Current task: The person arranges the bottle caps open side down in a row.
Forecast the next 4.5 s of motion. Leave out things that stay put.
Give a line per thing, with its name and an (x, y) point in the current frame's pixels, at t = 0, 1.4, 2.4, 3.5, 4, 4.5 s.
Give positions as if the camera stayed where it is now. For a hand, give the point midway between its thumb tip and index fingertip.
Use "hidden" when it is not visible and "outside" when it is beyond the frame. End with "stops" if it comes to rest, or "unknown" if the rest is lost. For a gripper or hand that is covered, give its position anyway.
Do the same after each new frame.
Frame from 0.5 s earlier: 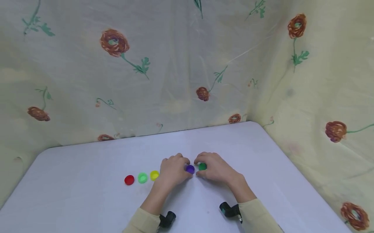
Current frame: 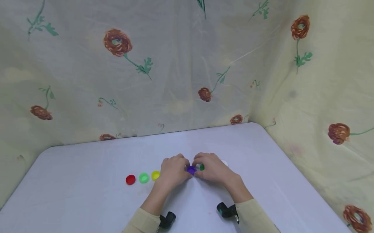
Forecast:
purple bottle cap: (191, 170) (191, 164) stops
left hand: (195, 167) (195, 162) stops
right hand: (197, 167) (197, 161) (198, 160) (199, 161) (199, 162) (199, 159)

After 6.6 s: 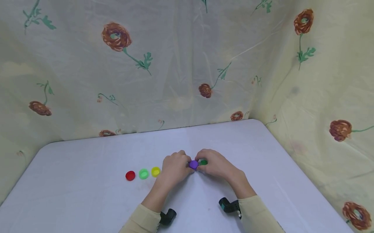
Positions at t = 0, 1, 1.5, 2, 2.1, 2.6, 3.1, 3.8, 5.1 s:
white bottle cap: hidden hidden hidden hidden hidden (179, 169) (179, 169) (179, 168) (175, 161)
left hand: (196, 163) (197, 163) (197, 163) (192, 163) (191, 163) (186, 164) (182, 164) (180, 165) (181, 158)
right hand: (200, 162) (200, 163) (199, 163) (195, 162) (194, 162) (190, 163) (187, 164) (185, 165) (184, 157)

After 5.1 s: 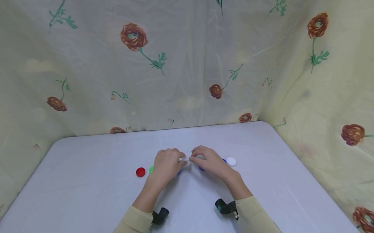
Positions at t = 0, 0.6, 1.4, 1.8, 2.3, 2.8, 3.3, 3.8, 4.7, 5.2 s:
white bottle cap: (185, 159) (187, 159) (188, 159) (189, 157) (189, 158) (189, 159) (190, 159) (190, 160) (192, 164) (192, 164)
right hand: (194, 156) (194, 157) (196, 159) (197, 158) (198, 159) (195, 157) (197, 158) (197, 158) (198, 161) (199, 163)

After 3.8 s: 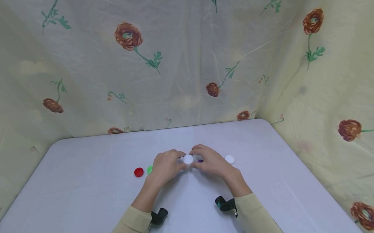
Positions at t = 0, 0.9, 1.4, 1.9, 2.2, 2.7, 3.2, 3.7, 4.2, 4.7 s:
left hand: (191, 158) (193, 160) (193, 161) (193, 163) (193, 163) (191, 163) (187, 163) (184, 164) (181, 166) (179, 165)
right hand: (195, 157) (196, 160) (197, 162) (198, 162) (198, 162) (197, 163) (194, 162) (190, 163) (187, 163) (184, 164)

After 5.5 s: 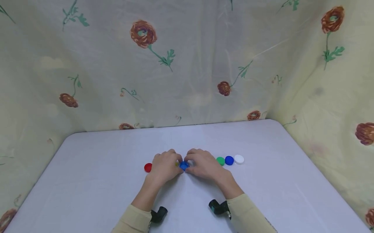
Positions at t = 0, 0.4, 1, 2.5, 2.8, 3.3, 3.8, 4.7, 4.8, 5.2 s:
light blue bottle cap: (184, 166) (184, 164) (185, 163) (184, 160) stops

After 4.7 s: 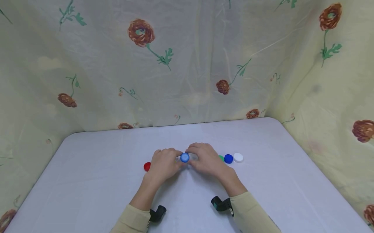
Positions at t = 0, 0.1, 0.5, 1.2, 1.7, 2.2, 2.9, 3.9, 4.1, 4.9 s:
left hand: (188, 156) (188, 157) (188, 157) (189, 159) (190, 160) (191, 160) (190, 160) (184, 161) (181, 161) (173, 160)
right hand: (191, 154) (191, 155) (191, 156) (192, 158) (193, 160) (194, 159) (193, 160) (186, 160) (184, 161) (177, 160)

